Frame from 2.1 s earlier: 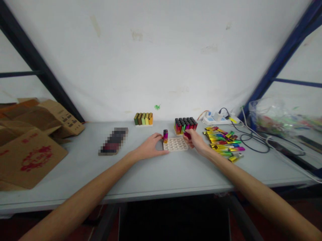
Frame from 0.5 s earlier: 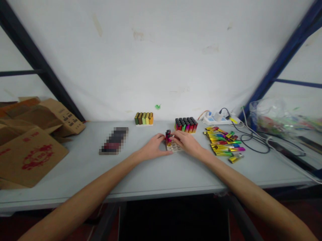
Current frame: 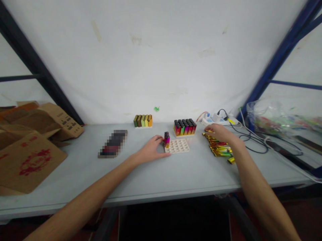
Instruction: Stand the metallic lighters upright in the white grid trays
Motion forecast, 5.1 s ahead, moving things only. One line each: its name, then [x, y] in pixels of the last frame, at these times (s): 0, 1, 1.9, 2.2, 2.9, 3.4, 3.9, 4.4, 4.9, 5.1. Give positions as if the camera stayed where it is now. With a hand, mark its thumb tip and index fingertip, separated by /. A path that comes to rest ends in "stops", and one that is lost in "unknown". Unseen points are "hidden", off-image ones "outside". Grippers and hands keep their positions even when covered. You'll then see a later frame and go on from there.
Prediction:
blue-green-gold metallic lighter: hidden [197, 135] [189, 135] [183, 133] [182, 134] [174, 141] [169, 143] stops
silver-gold metallic lighter: hidden hidden [195, 144] [195, 144] [195, 144] [195, 144] [195, 144] [192, 144] [189, 139] [186, 139]
right hand: [207, 132]/[205, 131] [197, 138]/[197, 139] [184, 131]/[186, 139] [179, 133]/[183, 141] [178, 135]/[181, 139] [172, 140]/[178, 145] [168, 149]/[172, 148] [197, 143]/[192, 140] [191, 138]/[192, 136] [186, 137]/[187, 136]

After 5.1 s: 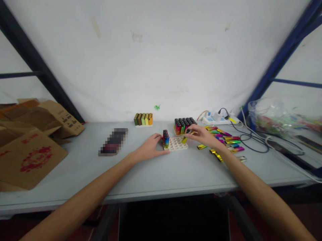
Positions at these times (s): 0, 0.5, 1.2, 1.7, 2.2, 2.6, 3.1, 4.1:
silver-gold metallic lighter: [186, 138] [183, 136] [184, 136] [175, 142] [170, 143] [167, 144] [168, 148] [168, 148]
blue-gold metallic lighter: hidden [202, 134] [202, 134] [202, 134] [202, 134] [202, 134] [200, 132] [187, 133]
right hand: [186, 136]/[187, 135] [182, 134]/[182, 135] [179, 135]/[185, 141] [173, 140]/[179, 143] [171, 141]/[176, 146] [167, 149]/[171, 146] [199, 134]/[198, 132] [181, 136]/[183, 136]

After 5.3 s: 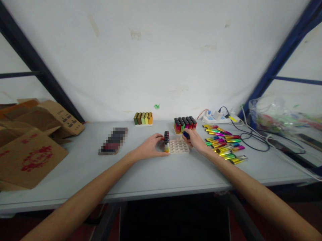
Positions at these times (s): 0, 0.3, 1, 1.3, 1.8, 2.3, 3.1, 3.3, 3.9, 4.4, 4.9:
blue-gold metallic lighter: [186, 135] [183, 134] [174, 139] [171, 136] stops
gold metallic lighter: hidden hidden hidden hidden hidden hidden [197, 135] [195, 136] [183, 135] [185, 136] [185, 133]
right hand: [183, 128]/[186, 139] [181, 128]/[178, 134] [172, 139]/[172, 138] [179, 138]/[177, 137] [211, 130]/[206, 126] [204, 129]/[202, 126] [196, 139]/[197, 136] [193, 139]/[194, 137] [184, 134]/[181, 135] [181, 131]/[184, 138] [181, 133]/[188, 139]

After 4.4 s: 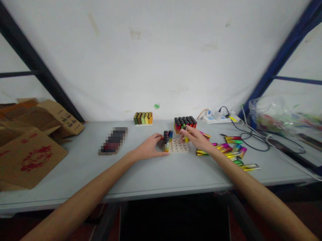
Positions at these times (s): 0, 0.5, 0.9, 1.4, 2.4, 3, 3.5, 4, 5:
gold metallic lighter: [186, 136] [185, 133] [184, 130] [174, 138] [171, 138] stops
silver-gold metallic lighter: hidden hidden hidden hidden hidden hidden [193, 138] [181, 131] [181, 133]
right hand: [181, 130]/[184, 138] [182, 133]/[189, 139] [180, 131]/[186, 136] [174, 136]/[179, 141] [248, 164]/[239, 154] [237, 162]/[230, 156] [194, 136]/[194, 137] [178, 127]/[177, 130] [181, 124]/[175, 130]

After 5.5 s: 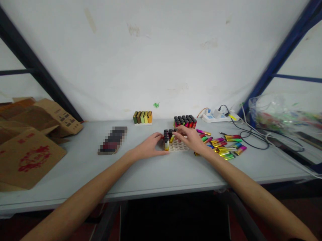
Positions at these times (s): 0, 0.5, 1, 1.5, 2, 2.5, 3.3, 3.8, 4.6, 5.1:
red-gold metallic lighter: hidden hidden hidden hidden [202, 136] [197, 136] [188, 130] [186, 130] [179, 135] [172, 142]
right hand: [174, 134]/[175, 135] [171, 138]/[174, 140] [171, 137]/[175, 140] [174, 137]/[178, 139] [201, 136]/[199, 134] [196, 137]/[196, 136] [184, 129]/[186, 135] [179, 129]/[187, 137] [176, 133]/[179, 137] [173, 141]/[176, 144]

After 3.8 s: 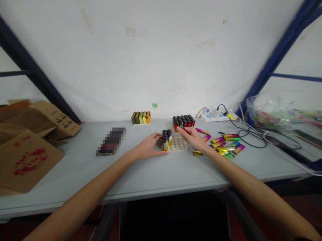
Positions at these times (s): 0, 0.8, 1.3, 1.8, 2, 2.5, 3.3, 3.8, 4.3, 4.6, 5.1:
red-gold metallic lighter: [185, 130] [178, 136] [171, 142] [171, 142] [171, 142] [171, 142] [171, 142] [171, 142] hidden hidden hidden
pink-gold metallic lighter: [202, 131] [202, 131] [202, 131] [201, 130] [201, 130] [199, 120] [187, 132] [180, 130] [172, 143] stops
right hand: [177, 129]/[186, 137] [174, 133]/[178, 137] [171, 141]/[175, 144] [188, 130]/[188, 132] [198, 130]/[198, 128] [196, 123]/[198, 126] [180, 132]/[188, 137] [177, 132]/[179, 135] [172, 143]/[175, 145] [171, 145]/[176, 145] [193, 139]/[199, 136]

